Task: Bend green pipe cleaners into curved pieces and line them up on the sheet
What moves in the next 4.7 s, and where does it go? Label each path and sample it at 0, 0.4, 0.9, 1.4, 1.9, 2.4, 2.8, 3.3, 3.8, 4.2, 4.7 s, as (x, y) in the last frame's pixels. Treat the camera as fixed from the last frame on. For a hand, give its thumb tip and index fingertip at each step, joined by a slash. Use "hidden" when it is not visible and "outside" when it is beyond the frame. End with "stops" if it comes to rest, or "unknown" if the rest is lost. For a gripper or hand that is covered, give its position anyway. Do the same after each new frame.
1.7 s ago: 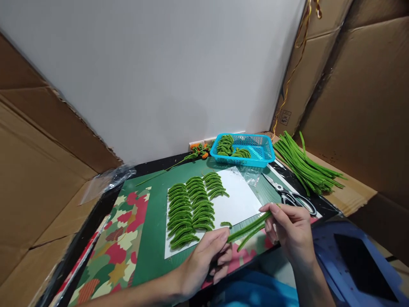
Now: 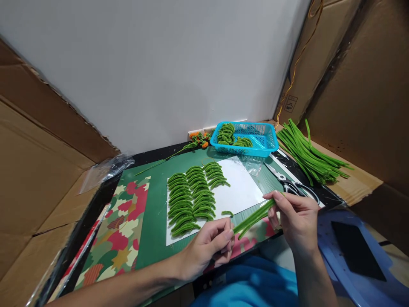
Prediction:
folded green pipe cleaner: (253, 218) (254, 216) (254, 215) (252, 220) (245, 222) (244, 222) (238, 217) (240, 218) (235, 216) (235, 217) (231, 214)
left hand: (233, 230)/(223, 243) (234, 229)/(225, 241) (236, 228)/(236, 232) (224, 208)/(233, 212) (235, 218)/(238, 220) (234, 217)/(235, 220) (232, 211)/(227, 219) (232, 211)/(226, 221) (230, 213)/(226, 221) (232, 218)/(230, 224) (233, 210)/(226, 215)
right hand: (273, 194)/(264, 197) (275, 193)/(265, 197) (262, 203)/(256, 210) (248, 221)/(244, 221) (241, 223)/(237, 225) (238, 223)/(234, 225) (246, 223)/(236, 225) (244, 223)/(247, 228) (234, 220)/(234, 231) (237, 222)/(235, 232) (244, 224)/(239, 230)

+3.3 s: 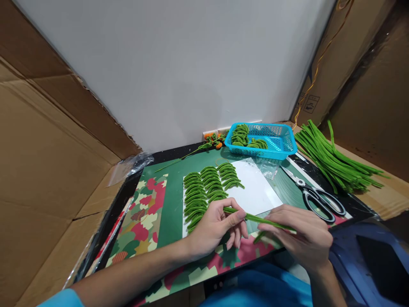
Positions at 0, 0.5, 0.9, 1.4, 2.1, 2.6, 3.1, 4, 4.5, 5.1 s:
folded green pipe cleaner: (257, 219) (251, 216) (252, 218) (247, 213) (246, 214) (250, 219) (248, 214) (248, 220) (250, 213) (270, 202)
left hand: (250, 211)/(242, 220) (246, 213)/(242, 220) (249, 219)/(246, 224) (250, 210)/(242, 215) (250, 210)/(241, 215) (247, 220)/(238, 225) (249, 216)/(239, 219) (244, 225)/(238, 227) (248, 211)/(241, 220) (250, 217)/(241, 226)
right hand: (260, 224)/(264, 229) (250, 220)/(251, 231) (254, 223)/(251, 233) (261, 226)/(255, 231) (257, 221)/(253, 214) (252, 223)/(245, 230) (251, 215)/(251, 230) (252, 222)/(246, 227) (246, 215)/(245, 219) (269, 203)/(268, 201)

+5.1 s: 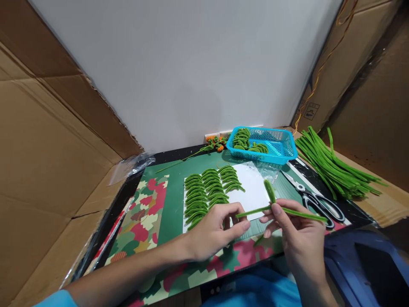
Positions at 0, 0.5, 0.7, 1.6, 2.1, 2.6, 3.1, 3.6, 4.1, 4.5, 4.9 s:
folded green pipe cleaner: (272, 206) (252, 216) (245, 218) (242, 217) (245, 216) (247, 221) (244, 222) stops
left hand: (252, 219)/(243, 228) (238, 201)/(236, 215) (240, 201)/(233, 215) (244, 208)/(237, 223) (247, 215)/(242, 226) (253, 226)/(246, 235) (249, 220)/(250, 226) (245, 218)/(244, 231) (244, 217)/(243, 222) (249, 222)/(244, 229) (248, 222)/(243, 230)
right hand: (271, 206)/(270, 204) (253, 219)/(252, 229) (246, 226)/(247, 236) (241, 224)/(247, 237) (246, 219)/(248, 227) (254, 212)/(251, 212) (253, 217)/(249, 216) (252, 218)/(244, 221) (252, 218)/(248, 205) (252, 221)/(249, 215) (251, 223)/(251, 219)

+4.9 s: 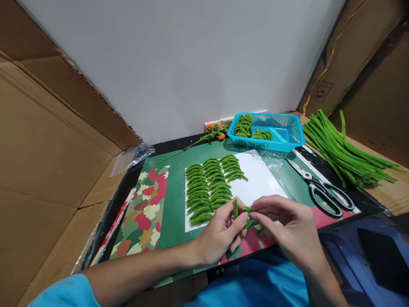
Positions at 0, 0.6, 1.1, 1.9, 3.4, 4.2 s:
folded green pipe cleaner: (243, 214) (240, 212) (240, 217) (240, 221) (241, 226) (239, 215)
left hand: (249, 212)/(245, 219) (247, 211)/(244, 217) (253, 217)/(253, 227) (256, 227)/(249, 234) (260, 235)/(258, 245) (253, 217)/(250, 224)
right hand: (252, 213)/(253, 210) (252, 214)/(247, 208) (254, 213)/(250, 217) (253, 214)/(252, 224) (249, 220)/(255, 229) (261, 217)/(254, 216)

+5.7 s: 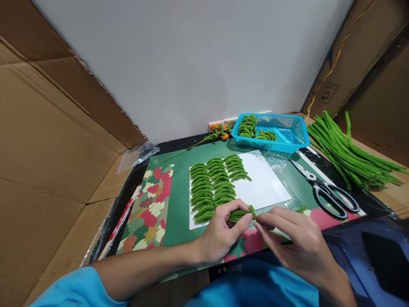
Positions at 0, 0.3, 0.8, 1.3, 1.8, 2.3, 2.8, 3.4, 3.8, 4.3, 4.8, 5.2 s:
folded green pipe cleaner: (241, 214) (240, 213) (245, 210) (240, 209) (238, 207) (240, 209) (240, 208) (237, 211) (254, 221) (244, 208) (241, 219) (257, 223)
left hand: (256, 215)/(250, 218) (254, 212)/(247, 217) (255, 211)/(259, 213) (254, 209)/(256, 217) (255, 210)/(256, 218) (257, 214)/(256, 221) (263, 217)/(251, 230) (262, 222)/(258, 228) (249, 225)/(260, 232) (259, 213)/(256, 221) (256, 226)/(256, 229) (250, 227)/(258, 227)
right hand: (262, 223)/(255, 226) (260, 220)/(253, 223) (262, 218)/(258, 219) (261, 221)/(256, 224) (258, 220)/(252, 206) (259, 219)/(256, 209) (253, 221)/(251, 206) (260, 219)/(254, 230) (256, 207)/(267, 235) (265, 216)/(257, 223) (262, 222)/(258, 236) (260, 219)/(255, 231)

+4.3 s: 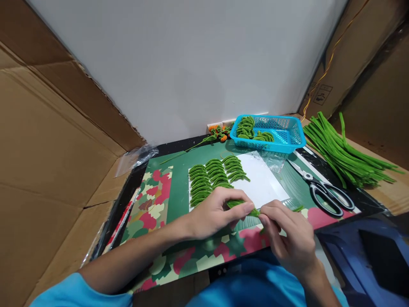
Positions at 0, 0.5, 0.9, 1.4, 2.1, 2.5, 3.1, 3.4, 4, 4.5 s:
folded green pipe cleaner: (243, 207) (240, 219) (255, 222) (239, 219) (240, 209) (238, 208) (236, 207) (235, 207) (250, 214) (264, 221)
left hand: (257, 212)/(255, 220) (255, 224)/(255, 228) (249, 226)/(257, 225) (252, 222)/(249, 228) (261, 215)/(248, 216) (246, 211)/(247, 218) (248, 213)/(247, 220) (251, 208)/(249, 214) (249, 217)/(246, 226) (266, 213)/(262, 233)
right hand: (263, 215)/(255, 222) (261, 221)/(257, 234) (259, 218)/(254, 230) (257, 215)/(258, 233) (258, 211)/(255, 225) (253, 204)/(260, 224) (252, 204)/(256, 225) (255, 204)/(253, 219) (251, 203)/(256, 224) (266, 216)/(263, 226)

